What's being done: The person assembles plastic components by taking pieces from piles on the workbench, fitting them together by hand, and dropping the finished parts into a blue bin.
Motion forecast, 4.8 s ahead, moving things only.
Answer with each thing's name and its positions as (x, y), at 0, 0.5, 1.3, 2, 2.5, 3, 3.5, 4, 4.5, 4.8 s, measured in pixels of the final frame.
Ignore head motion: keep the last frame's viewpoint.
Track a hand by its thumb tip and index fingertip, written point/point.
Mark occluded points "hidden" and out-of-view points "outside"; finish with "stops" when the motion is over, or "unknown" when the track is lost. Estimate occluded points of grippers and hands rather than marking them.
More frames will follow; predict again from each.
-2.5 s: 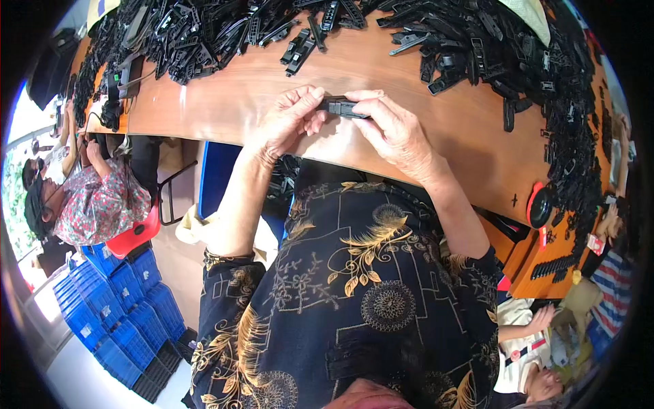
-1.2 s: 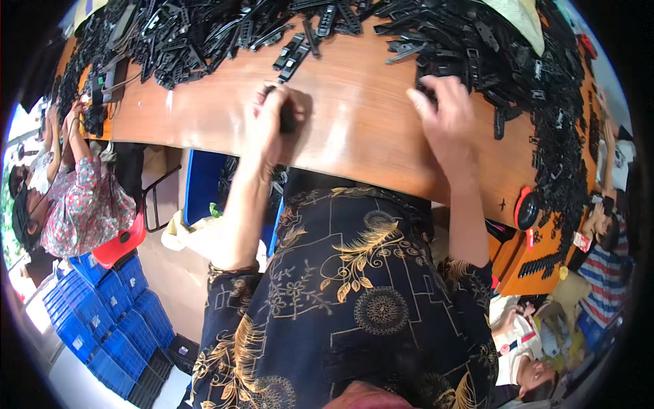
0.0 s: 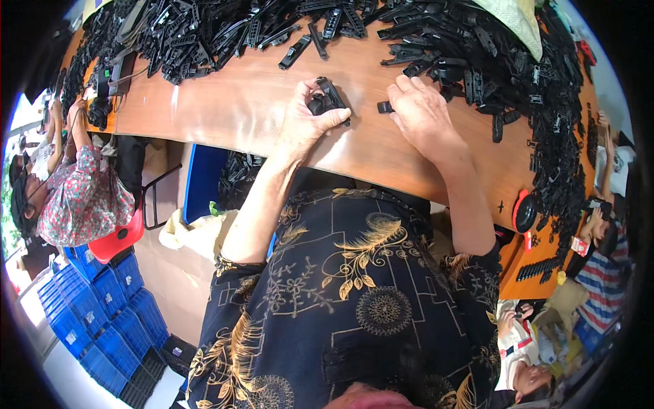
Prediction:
black plastic clip assembly: (318, 105) (334, 108) (302, 115) hidden hidden hidden hidden hidden hidden hidden
black plastic cover: (392, 105) (357, 103) (339, 114) hidden hidden hidden hidden hidden hidden hidden
black slotted plastic base: (295, 51) (295, 51) (295, 51) (295, 51) (295, 61) (326, 98) (348, 96) (366, 87) hidden hidden
black plastic cover: hidden (440, 101) (440, 101) (440, 101) (426, 102) (338, 107) (355, 105) (372, 99) hidden hidden
black slotted plastic base: (419, 67) (419, 67) (419, 67) (419, 67) (419, 67) (419, 67) (419, 67) (419, 67) (419, 67) (401, 66)
left hand: (350, 111)/(331, 83) (350, 113)/(331, 78) (327, 115)/(323, 98) (232, 131)/(223, 121) (284, 76)/(282, 66) (314, 99)/(315, 81) (353, 105)/(349, 85) (369, 95)/(366, 79) (382, 63)/(375, 50) (371, 78)/(368, 69)
right hand: (404, 107)/(401, 96) (353, 111)/(355, 92) (334, 140)/(347, 115) (406, 129)/(405, 115) (426, 109)/(423, 99) (343, 109)/(339, 95) (361, 102)/(362, 100) (363, 117)/(373, 99) (452, 99)/(449, 83) (450, 95)/(444, 82)

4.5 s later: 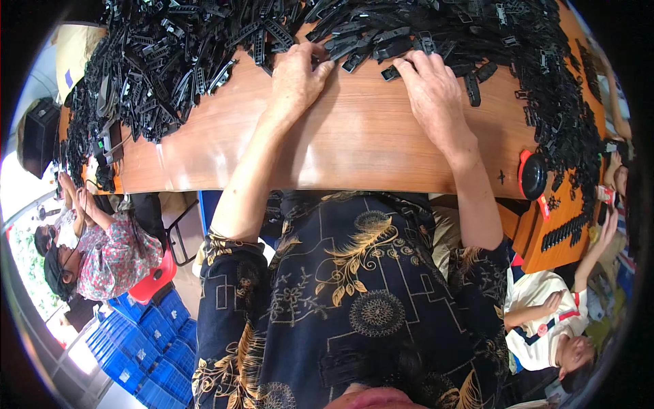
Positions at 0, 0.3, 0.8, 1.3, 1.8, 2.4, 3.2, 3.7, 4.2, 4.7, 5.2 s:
black slotted plastic base: hidden hidden hidden (311, 99) (265, 142) hidden hidden hidden hidden hidden hidden
black slotted plastic base: (357, 59) (335, 64) (339, 65) (319, 84) (270, 130) hidden hidden hidden hidden hidden hidden
black plastic cover: (396, 71) (394, 69) (387, 69) (336, 97) (292, 135) hidden hidden hidden hidden hidden hidden
black slotted plastic base: hidden hidden hidden hidden hidden hidden (266, 48) (289, 91) (295, 117) (302, 103) (291, 99)
black plastic cover: hidden hidden hidden hidden hidden (358, 59) (329, 65) (296, 110) (303, 125) (313, 110) (302, 104)
left hand: (329, 63)/(318, 52) (322, 82)/(316, 75) (334, 76)/(326, 61) (335, 97)/(328, 79) (289, 129)/(285, 114) (234, 206)/(229, 194) (266, 62)/(255, 51) (281, 109)/(278, 85) (285, 107)/(280, 88) (306, 106)/(300, 89) (299, 103)/(292, 88)
right hand: (410, 75)/(400, 59) (409, 71)/(398, 59) (394, 80)/(388, 63) (343, 94)/(338, 84) (300, 142)/(306, 120) (281, 187)/(269, 158) (338, 73)/(331, 55) (308, 104)/(296, 87) (316, 128)/(305, 112) (319, 117)/(316, 99) (301, 120)/(306, 102)

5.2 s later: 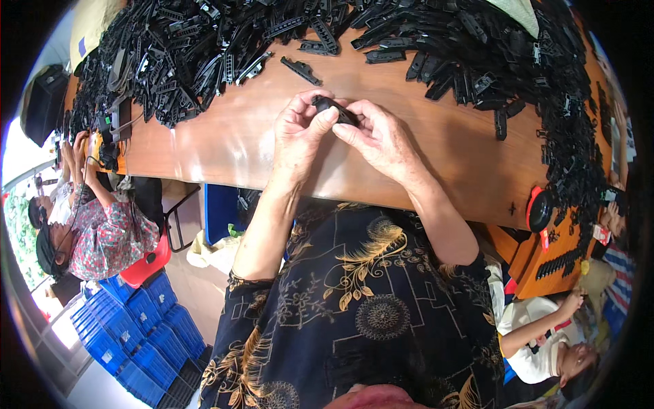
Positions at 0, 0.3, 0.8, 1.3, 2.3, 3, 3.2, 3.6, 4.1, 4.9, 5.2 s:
black slotted plastic base: (327, 105) (323, 96) (308, 108) (293, 120) (295, 174) hidden hidden hidden hidden hidden hidden
black slotted plastic base: (300, 71) (300, 71) (300, 63) (312, 107) (308, 165) hidden hidden hidden hidden hidden hidden
black plastic cover: (385, 56) (385, 56) (365, 41) (337, 98) (327, 179) hidden hidden hidden hidden hidden hidden
black plastic cover: (316, 48) (316, 48) (316, 48) (316, 48) (316, 48) (316, 48) (316, 48) (347, 91) (337, 92) stops
black slotted plastic base: hidden hidden hidden (323, 38) (323, 38) (323, 38) (323, 38) (323, 38) (329, 35) (364, 113) (373, 128)
black plastic cover: hidden hidden hidden hidden hidden (438, 90) (438, 92) (434, 92) (444, 91) (394, 126) (385, 143)
left hand: (336, 112)/(329, 94) (326, 96)/(323, 87) (303, 73)/(290, 69) (318, 114)/(307, 101) (314, 169)/(314, 148) (236, 172)/(229, 167) (278, 94)/(283, 79) (329, 81)/(329, 70) (319, 47)/(331, 29) (357, 108)/(369, 88) (361, 119)/(372, 113)
right hand: (335, 129)/(341, 110) (337, 116)/(348, 108) (385, 66)/(374, 54) (350, 94)/(354, 84) (324, 188)/(327, 161) (455, 94)/(445, 78) (457, 94)/(445, 82) (456, 96)/(453, 94) (447, 106)/(446, 92) (404, 131)/(391, 111) (394, 143)/(385, 122)

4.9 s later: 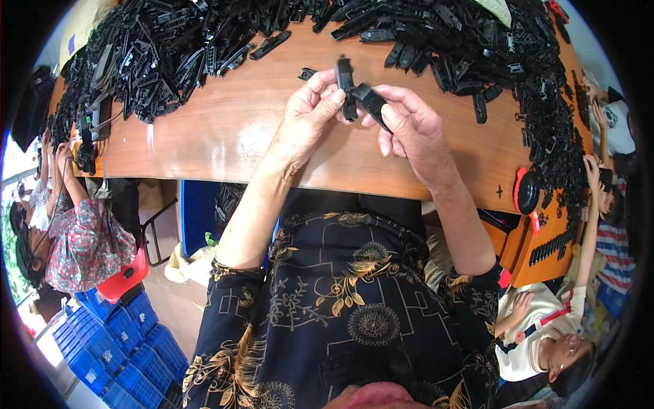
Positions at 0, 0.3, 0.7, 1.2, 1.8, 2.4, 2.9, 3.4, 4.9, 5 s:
black plastic cover: (312, 76) (312, 76) (312, 76) (312, 76) (312, 76) (337, 72) (341, 82) (353, 94) (255, 169) (254, 172)
black slotted plastic base: (346, 88) (355, 105) (355, 112) (330, 116) (291, 98) hidden hidden hidden hidden hidden
black plastic cover: (376, 106) (368, 122) (363, 125) (346, 129) (310, 115) hidden hidden hidden hidden hidden
black slotted plastic base: (270, 45) (270, 45) (270, 45) (270, 45) (270, 45) (280, 51) (287, 54) (293, 60) (236, 165) (234, 168)
left hand: (339, 89)/(350, 72) (342, 101)/(353, 97) (340, 102)/(358, 100) (337, 131)/(330, 103) (294, 100)/(296, 92) (271, 74)/(266, 62) (290, 74)/(281, 67) (282, 65)/(287, 48) (239, 170)/(237, 159) (237, 174)/(236, 162)
right hand: (387, 109)/(372, 93) (378, 124)/(367, 100) (359, 131)/(364, 118) (346, 139)/(356, 117) (317, 125)/(326, 112) (330, 83)/(329, 59) (342, 92)/(339, 73) (356, 101)/(358, 90) (257, 180)/(270, 169) (257, 182)/(270, 171)

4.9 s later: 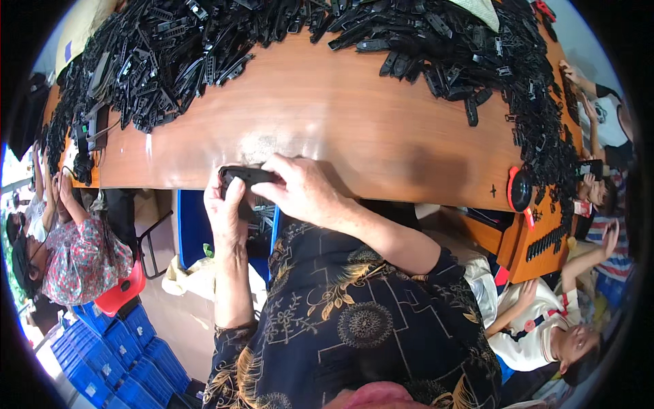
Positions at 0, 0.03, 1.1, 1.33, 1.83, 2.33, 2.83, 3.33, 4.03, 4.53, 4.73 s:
black slotted plastic base: hidden hidden hidden (308, 62) (280, 113) (262, 105) (321, 104) (309, 132) (293, 132) (284, 128) (280, 127)
black slotted plastic base: hidden hidden hidden (316, 65) (306, 117) (306, 117) (306, 117) (306, 117) (306, 117) (303, 111) (300, 103)
black plastic cover: hidden hidden (411, 69) (406, 80) (414, 86) (410, 86) (340, 120) (322, 139) (306, 144) hidden hidden
black plastic cover: hidden hidden hidden hidden hidden hidden hidden hidden hidden (430, 82) (405, 100)
left hand: (240, 179)/(237, 168) (238, 182)/(236, 171) (304, 40)/(321, 30) (298, 88)/(315, 75) (280, 128)/(270, 110) (268, 107)/(267, 95) (330, 122)/(328, 90) (326, 139)/(320, 119) (292, 131)/(301, 127) (298, 127)/(291, 114) (301, 113)/(299, 104)
right hand: (258, 188)/(271, 177) (258, 190)/(271, 179) (416, 83)/(412, 77) (412, 92)/(402, 79) (417, 93)/(417, 73) (414, 85)/(409, 70) (354, 118)/(340, 107) (329, 148)/(332, 130) (350, 153)/(355, 127) (431, 90)/(436, 85) (421, 100)/(406, 92)

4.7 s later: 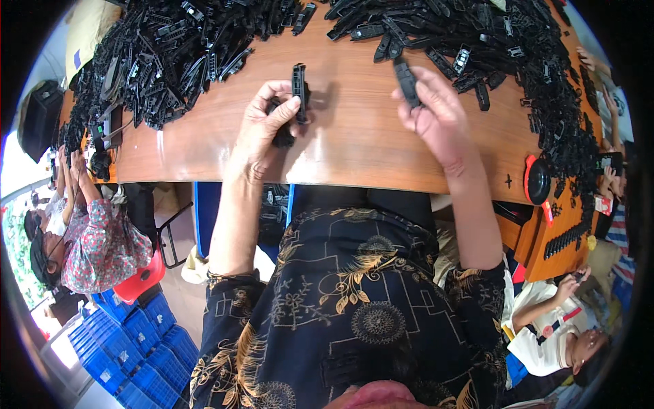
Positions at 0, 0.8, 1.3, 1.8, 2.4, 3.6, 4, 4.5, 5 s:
black slotted plastic base: (280, 118) (297, 124) (304, 121) (293, 124) hidden hidden hidden hidden hidden
black slotted plastic base: (299, 92) (322, 113) (323, 105) (305, 103) hidden hidden hidden hidden hidden
black plastic cover: (407, 83) (339, 123) (337, 109) (322, 111) hidden hidden hidden hidden hidden
black slotted plastic base: hidden hidden hidden hidden hidden (292, 102) (292, 99) (305, 86) hidden
black plastic cover: hidden hidden hidden hidden (438, 60) (309, 108) (310, 110) (320, 94) hidden
left hand: (299, 103)/(297, 94) (319, 114)/(320, 105) (333, 111)/(325, 96) (311, 107)/(308, 93) (200, 165)/(192, 160) (302, 112)/(297, 90) (302, 110)/(298, 93) (319, 96)/(314, 80) (313, 25)/(302, 21)
right hand: (422, 82)/(407, 75) (350, 117)/(338, 115) (347, 116)/(363, 85) (326, 123)/(335, 108) (442, 67)/(440, 48) (307, 118)/(307, 108) (309, 123)/(302, 103) (320, 110)/(326, 96) (420, 43)/(405, 31)

